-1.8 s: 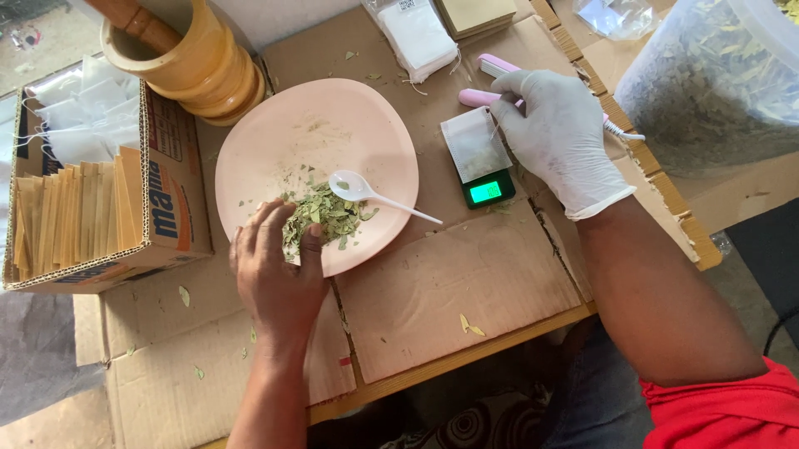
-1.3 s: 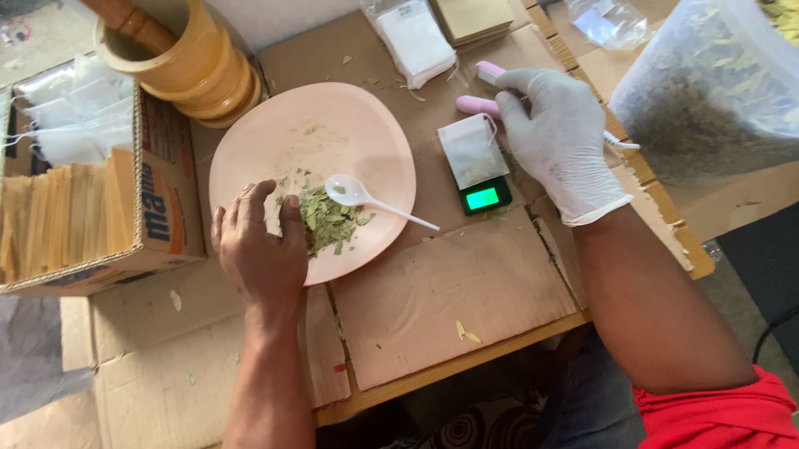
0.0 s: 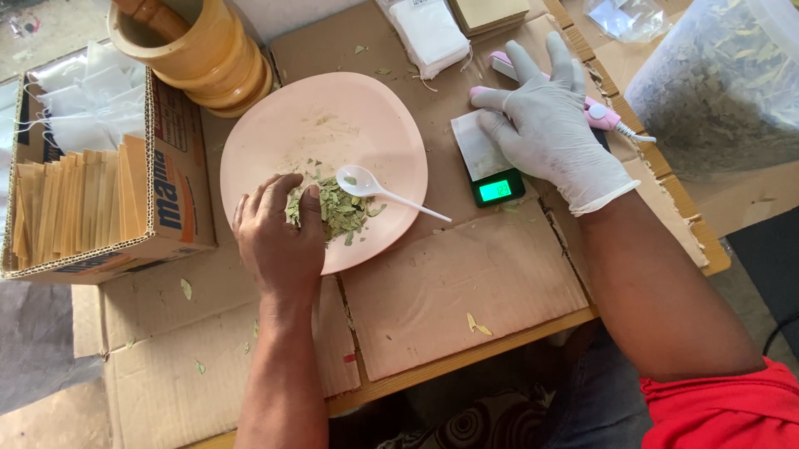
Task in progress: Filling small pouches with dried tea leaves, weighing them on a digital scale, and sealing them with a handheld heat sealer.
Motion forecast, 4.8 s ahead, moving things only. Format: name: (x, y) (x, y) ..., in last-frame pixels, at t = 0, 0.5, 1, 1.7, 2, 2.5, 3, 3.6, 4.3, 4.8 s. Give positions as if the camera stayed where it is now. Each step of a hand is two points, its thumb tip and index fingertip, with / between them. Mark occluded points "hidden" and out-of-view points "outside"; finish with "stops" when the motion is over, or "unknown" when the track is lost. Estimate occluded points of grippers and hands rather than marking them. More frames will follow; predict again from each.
white tea pouch: (478, 145) (479, 140) (377, 221) (371, 225) (386, 228) (395, 233) (389, 200) (481, 131) (484, 140) (483, 140)
left hand: (309, 188)/(303, 182) (312, 186)/(308, 179) (378, 226)/(370, 216) (363, 224)/(366, 214) (370, 228)/(368, 222) (384, 233)/(382, 238) (373, 222)/(367, 211) (350, 203)/(345, 198) (337, 198)/(336, 200) (339, 198)/(337, 201)
right hand: (487, 115)/(471, 106) (495, 102)/(480, 110) (389, 198)/(378, 207) (386, 213)/(379, 219) (386, 222)/(373, 216) (397, 219)/(375, 210) (397, 181)/(392, 188) (501, 113)/(498, 122) (517, 125)/(523, 135) (519, 130)/(490, 116)

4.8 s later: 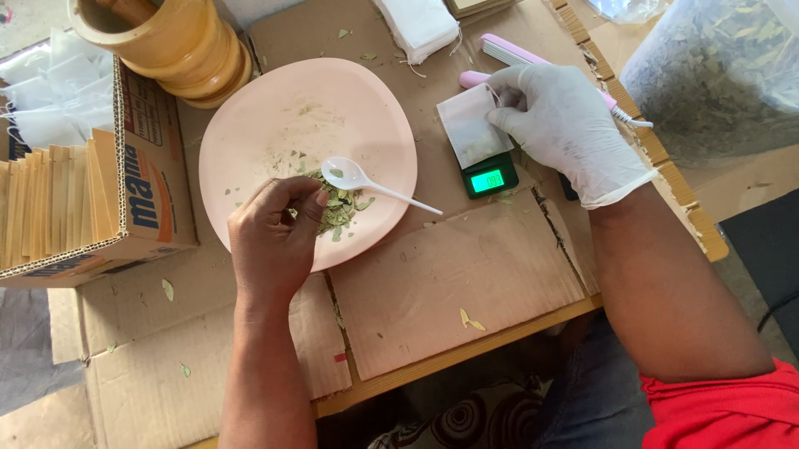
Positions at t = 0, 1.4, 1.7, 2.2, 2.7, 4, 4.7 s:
white tea pouch: (473, 127) (473, 128) (473, 128) (468, 131) (474, 138) (312, 250) (254, 239)
left hand: (323, 191)/(321, 195) (323, 195)/(323, 194) (323, 194)/(322, 195) (315, 192)/(313, 192) (316, 193)/(316, 192) (304, 243)/(300, 236) (246, 238)/(248, 240)
right hand: (510, 116)/(480, 102) (527, 55)/(522, 38) (527, 55)/(522, 39) (477, 93)/(458, 91) (486, 93)/(470, 104) (319, 235)/(309, 221) (385, 204)/(389, 186)

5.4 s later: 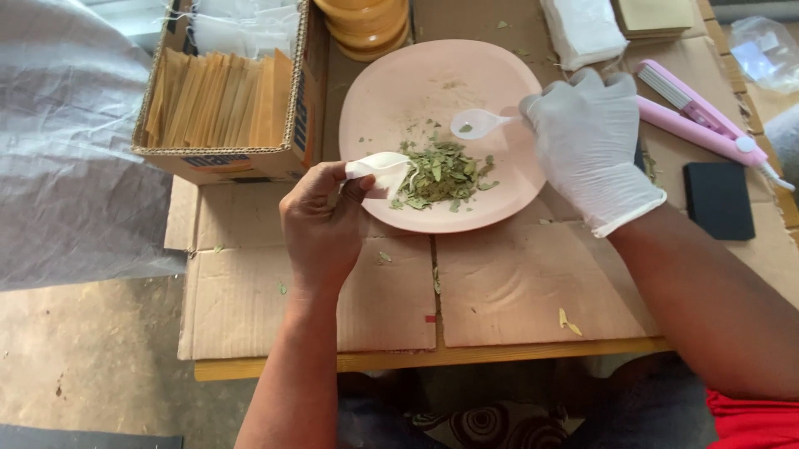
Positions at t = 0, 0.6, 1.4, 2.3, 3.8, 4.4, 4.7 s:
white tea pouch: (378, 176) (372, 174) (366, 172) (366, 173) (405, 182) (405, 179) (421, 179)
white plastic spoon: (494, 122) (472, 129) (475, 98) (447, 121) (444, 111) (481, 135) (474, 140)
left hand: (365, 175)/(368, 178) (358, 176)/(360, 177) (354, 172)/(353, 174) (354, 175)/(353, 175) (394, 179)/(393, 188) (396, 175)/(398, 176) (413, 175)/(417, 174)
right hand: (545, 113)/(537, 121) (496, 122)/(489, 120) (510, 74)/(488, 84) (478, 97)/(458, 103) (509, 65)/(473, 80) (509, 144)/(508, 138) (437, 178)/(434, 159)

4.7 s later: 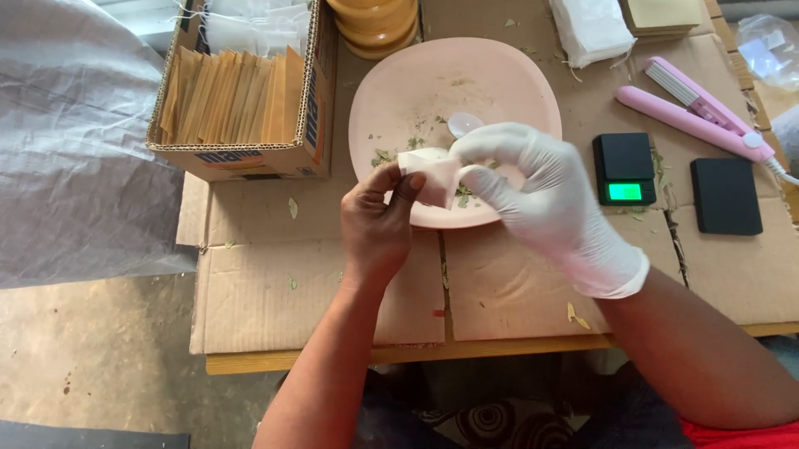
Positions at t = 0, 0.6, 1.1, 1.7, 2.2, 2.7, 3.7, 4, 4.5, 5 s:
white tea pouch: (431, 176) (448, 175) (503, 183) (644, 132) (640, 141) (633, 143) stops
left hand: (423, 172)/(426, 172) (434, 177)/(442, 170) (461, 190)/(468, 184) (435, 186)/(443, 185) (433, 186)/(438, 187) (430, 184)/(435, 185) (413, 169)/(420, 170) (430, 171)/(434, 173) outside/(795, 318) outside
right hand: (447, 174)/(445, 155) (469, 153)/(468, 157) (521, 160)/(515, 154) (685, 102)/(674, 99) (680, 116)/(659, 124) (690, 100)/(663, 80) (690, 63)/(681, 56) (683, 63)/(676, 59) (675, 61)/(673, 72) (673, 60)/(666, 71)

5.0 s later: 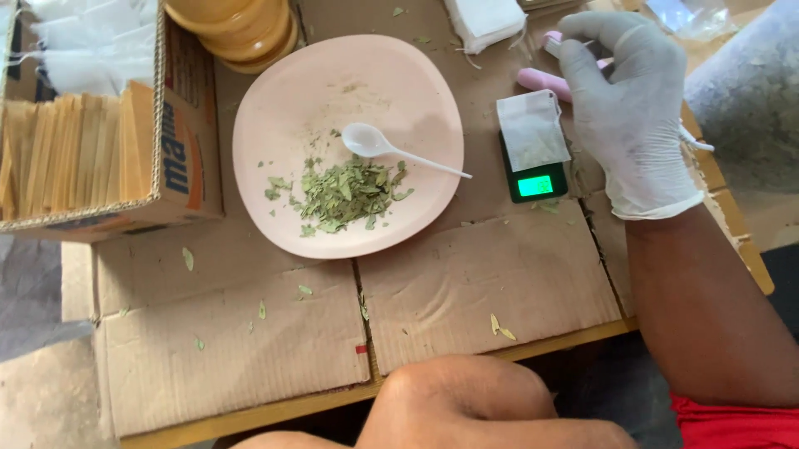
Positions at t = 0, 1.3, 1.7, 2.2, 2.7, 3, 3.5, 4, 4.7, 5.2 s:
white tea pouch: (532, 130) (529, 130) (529, 129) (525, 132) (527, 132) (525, 105) (474, 113) (376, 130) (394, 143) (394, 158)
pink handheld heat sealer: (568, 75) (568, 75) (568, 75) (568, 75) (568, 75) (568, 75) (568, 75) (590, 77) (493, 112) (459, 130)
left hand: (648, 365)/(654, 356) (532, 279)/(532, 267) (481, 262)/(469, 246) (323, 143)/(319, 129) (342, 132)/(347, 133) (509, 121)/(476, 63) (458, 108)/(452, 100) (359, 126)/(354, 114) (375, 131)/(378, 121) (388, 134)/(377, 123)
right hand: (552, 36)/(548, 48) (549, 84)/(525, 73) (538, 93)/(523, 75) (537, 98)/(516, 85) (548, 91)/(517, 80) (550, 76)/(523, 62) (594, 46)/(565, 28) (582, 104)/(593, 76) (483, 147)/(460, 68) (461, 155)/(441, 91)

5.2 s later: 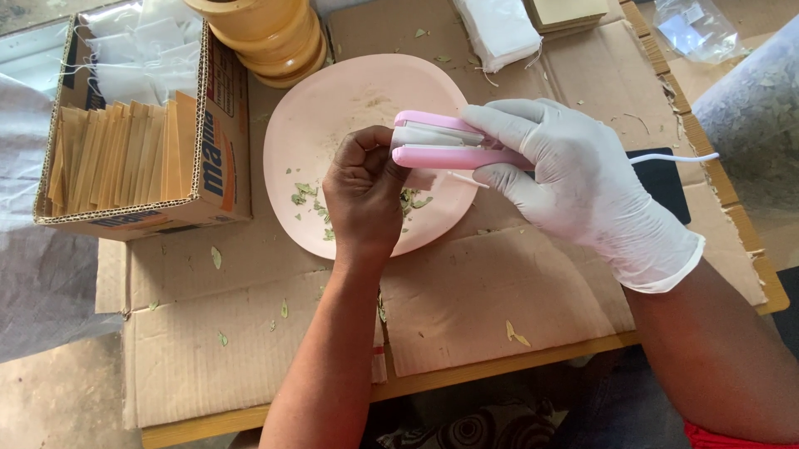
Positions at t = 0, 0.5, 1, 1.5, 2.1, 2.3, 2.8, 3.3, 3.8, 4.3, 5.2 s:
white tea pouch: (417, 172) (424, 172) (427, 175) (428, 174) (430, 174) (430, 174) (435, 171) stops
left hand: (411, 150)/(402, 139) (413, 151)/(388, 130) (414, 153)/(390, 129) (415, 153)/(393, 133) (417, 154)/(395, 133) (416, 155)/(396, 132) (422, 158)/(403, 123) (418, 159)/(406, 133) stops
right hand: (481, 169)/(463, 110) (472, 170)/(461, 117) (472, 167)/(461, 119) (469, 166)/(462, 120) (466, 166)/(463, 124) (468, 165)/(464, 123) (477, 159)/(469, 119) (470, 165)/(466, 125) (470, 171)/(466, 118) (461, 167)/(475, 143) (461, 166)/(480, 148)

